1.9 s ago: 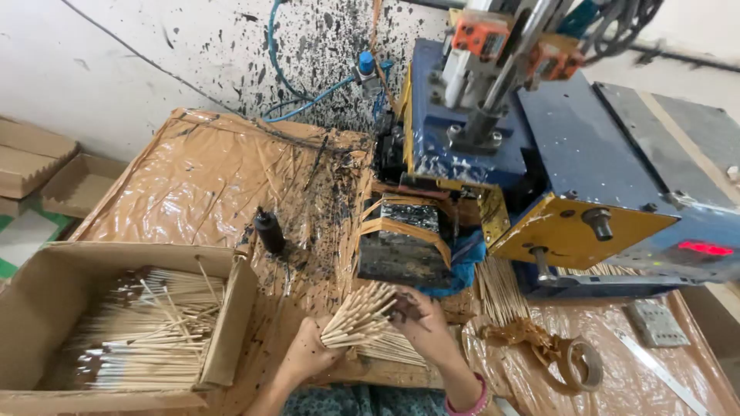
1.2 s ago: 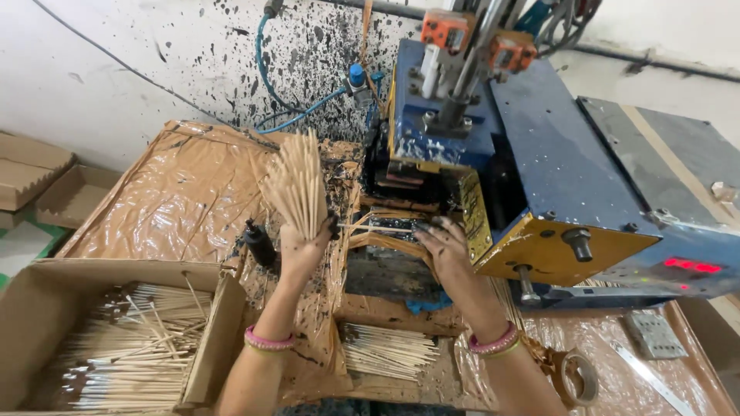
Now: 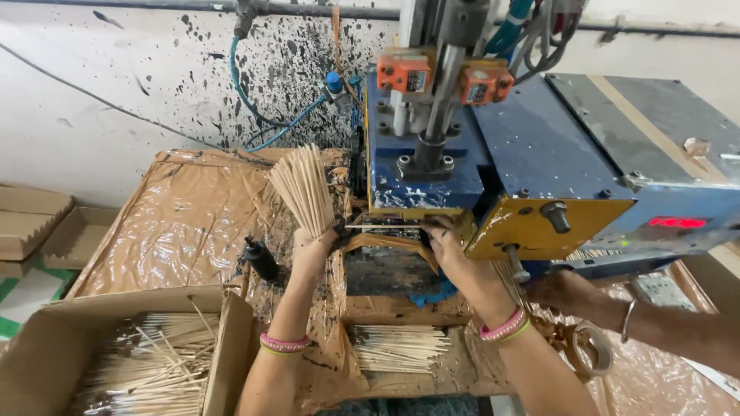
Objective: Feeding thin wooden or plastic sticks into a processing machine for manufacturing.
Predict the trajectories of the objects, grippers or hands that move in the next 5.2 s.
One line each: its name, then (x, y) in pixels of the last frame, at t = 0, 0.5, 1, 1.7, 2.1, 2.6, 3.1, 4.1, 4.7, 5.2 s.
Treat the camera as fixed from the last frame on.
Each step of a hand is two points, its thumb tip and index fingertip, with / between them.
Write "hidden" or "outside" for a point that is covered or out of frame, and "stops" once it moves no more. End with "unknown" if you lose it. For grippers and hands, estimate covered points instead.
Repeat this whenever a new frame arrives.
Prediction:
bundle of wooden sticks: (304, 194) (286, 301) (291, 238) (294, 216) (319, 318) (297, 193) (302, 198) (288, 204) (301, 204) (335, 300)
thin wooden stick: hidden hidden (374, 264) (392, 241) hidden hidden hidden hidden hidden hidden
thin wooden stick: hidden hidden hidden hidden (383, 302) (373, 230) (383, 229) hidden hidden hidden
left hand: (334, 234)/(338, 227) (312, 318)/(314, 304) (312, 282)/(320, 267) (322, 258)/(326, 254) (332, 336)/(330, 331) (325, 232)/(329, 227) (329, 237)/(330, 241) (319, 243)/(317, 227) (329, 245)/(334, 245) (333, 329)/(325, 314)
right hand: (432, 237)/(427, 224) (501, 314)/(513, 291) (426, 262)/(421, 246) (453, 263)/(446, 248) (473, 313)/(482, 294) (433, 246)/(414, 230) (433, 244)/(427, 229) (419, 252)/(410, 235) (439, 247)/(431, 234) (471, 306)/(472, 285)

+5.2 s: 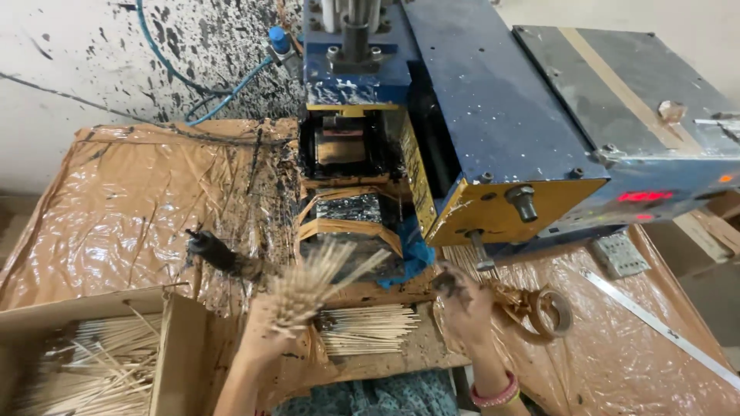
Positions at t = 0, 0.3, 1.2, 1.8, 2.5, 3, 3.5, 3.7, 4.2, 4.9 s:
bundle of wooden sticks: (303, 289) (246, 228) (245, 211) (283, 252) (252, 182) (232, 270) (224, 198) (252, 179) (242, 193) (289, 255)
thin wooden stick: (358, 272) (344, 254) (385, 215) hidden hidden hidden hidden hidden hidden hidden
thin wooden stick: hidden hidden hidden (363, 270) (332, 213) hidden hidden hidden hidden hidden
thin wooden stick: hidden hidden hidden hidden hidden hidden (326, 228) (338, 212) (342, 217) hidden
left hand: (302, 319)/(293, 304) (281, 272)/(281, 241) (279, 249)/(285, 250) (302, 295)/(306, 277) (288, 221)/(292, 213) (276, 287)/(274, 272) (266, 238)/(265, 224) (288, 217)/(291, 211) (280, 229)/(286, 226) (301, 295)/(309, 265)
right hand: (443, 287)/(444, 265) (400, 254)/(393, 244) (448, 252)/(448, 246) (410, 268)/(407, 255) (400, 229)/(397, 212) (490, 291)/(498, 270) (391, 238)/(380, 225) (383, 233)/(374, 212) (405, 230)/(397, 216) (416, 266)/(414, 252)

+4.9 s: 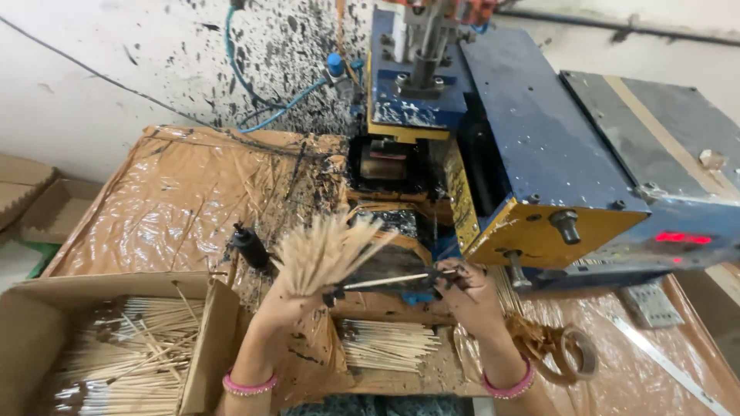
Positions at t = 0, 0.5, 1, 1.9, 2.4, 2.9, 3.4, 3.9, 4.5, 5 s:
bundle of wooden sticks: (318, 257) (297, 180) (280, 204) (278, 177) (290, 184) (301, 291) (284, 184) (300, 182) (340, 278) (292, 182)
thin wooden stick: (387, 281) (371, 220) (387, 229) hidden hidden hidden hidden hidden hidden hidden
thin wooden stick: hidden hidden hidden (356, 217) (371, 218) hidden hidden hidden hidden hidden
thin wooden stick: hidden hidden hidden hidden hidden (368, 276) (361, 224) (376, 223) hidden hidden
thin wooden stick: hidden hidden hidden hidden hidden hidden hidden hidden (392, 282) (363, 223)
left hand: (325, 297)/(336, 268) (322, 220)/(324, 205) (307, 242)/(313, 232) (308, 218)/(310, 210) (320, 219)/(321, 223) (314, 306)/(317, 304) (311, 228)/(314, 217) (326, 225)/(329, 215) (336, 312)/(350, 292) (314, 223)/(318, 214)
right hand: (438, 282)/(437, 268) (422, 241)/(410, 219) (449, 258)/(443, 241) (411, 232)/(394, 219) (426, 238)/(417, 227) (473, 307)/(475, 288) (416, 239)/(406, 225) (427, 242)/(422, 228) (473, 300)/(479, 278) (414, 234)/(402, 225)

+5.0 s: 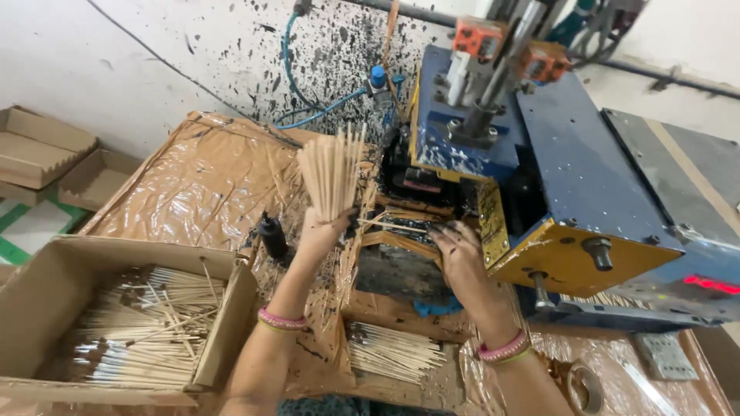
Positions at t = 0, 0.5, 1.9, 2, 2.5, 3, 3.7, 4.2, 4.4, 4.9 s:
bundle of wooden sticks: (331, 177) (334, 177) (341, 179) (343, 181) (268, 273) (326, 207) (323, 195) (378, 301) (339, 230) (341, 178)
thin wooden stick: hidden hidden hidden hidden hidden (393, 249) (405, 229) hidden hidden hidden
thin wooden stick: hidden hidden hidden hidden hidden hidden hidden (426, 307) (400, 273) (402, 222)
left hand: (346, 219)/(350, 211) (355, 220)/(359, 209) (357, 217)/(362, 210) (357, 219)/(361, 218) (292, 293)/(294, 282) (341, 238)/(343, 228) (341, 234)/(347, 236) (359, 325)/(371, 310) (348, 266)/(355, 239) (357, 214)/(361, 211)
right hand: (441, 243)/(431, 232) (448, 248)/(443, 233) (454, 258)/(449, 239) (453, 248)/(446, 230) (517, 324)/(526, 314) (447, 262)/(441, 248) (464, 257)/(455, 240) (460, 317)/(465, 294) (448, 284)/(449, 271) (449, 253)/(443, 229)

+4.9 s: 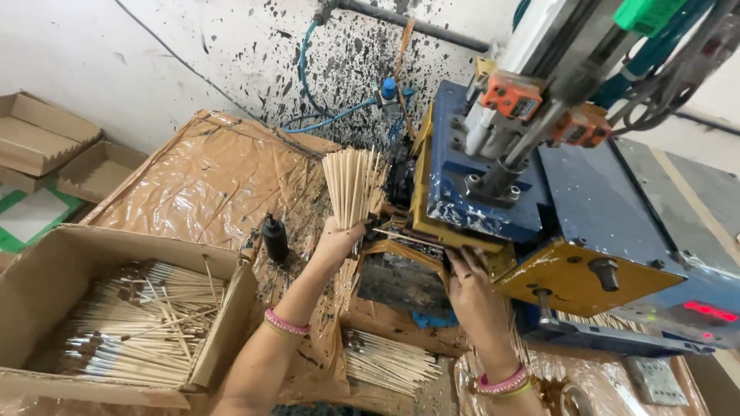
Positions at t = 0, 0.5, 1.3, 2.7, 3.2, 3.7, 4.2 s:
bundle of wooden sticks: (350, 188) (306, 228) (347, 185) (344, 202) (352, 183) (281, 264) (331, 222)
thin wooden stick: (409, 238) (463, 274) hidden hidden hidden hidden hidden
thin wooden stick: hidden hidden hidden (402, 256) (401, 231) hidden hidden
left hand: (363, 226)/(368, 223) (323, 267)/(328, 263) (361, 227)/(365, 223) (348, 245)/(356, 232) (365, 222)/(368, 217) (301, 296)/(307, 286) (347, 259)/(351, 242)
right hand: (456, 273)/(450, 248) (513, 324)/(516, 315) (454, 265)/(443, 245) (457, 282)/(452, 266) (456, 268)/(456, 254) (526, 340)/(530, 329) (447, 292)/(451, 275)

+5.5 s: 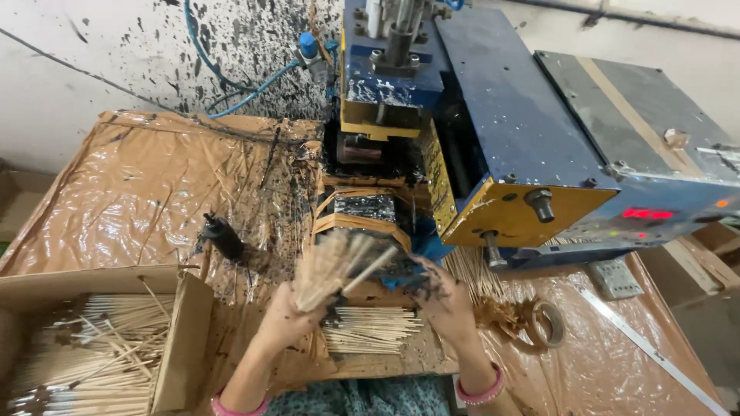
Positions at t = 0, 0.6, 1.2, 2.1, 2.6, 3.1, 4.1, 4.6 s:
bundle of wooden sticks: (330, 270) (281, 168) (240, 227) (280, 167) (259, 189) (361, 270) (270, 186) (280, 290)
thin wooden stick: (369, 270) (353, 209) (428, 200) hidden hidden hidden hidden hidden
thin wooden stick: hidden hidden hidden hidden hidden (398, 281) (350, 202) hidden
left hand: (325, 308)/(336, 290) (304, 205)/(307, 204) (275, 258)/(275, 241) (306, 206)/(310, 200) (294, 230)/(295, 221) (342, 301)/(353, 284) (299, 217)/(302, 217) (291, 316)/(294, 303)
right hand: (422, 287)/(426, 261) (405, 220)/(393, 210) (483, 258)/(485, 246) (412, 222)/(396, 207) (419, 230)/(411, 218) (417, 282)/(415, 265) (407, 220)/(401, 207) (422, 293)/(426, 262)

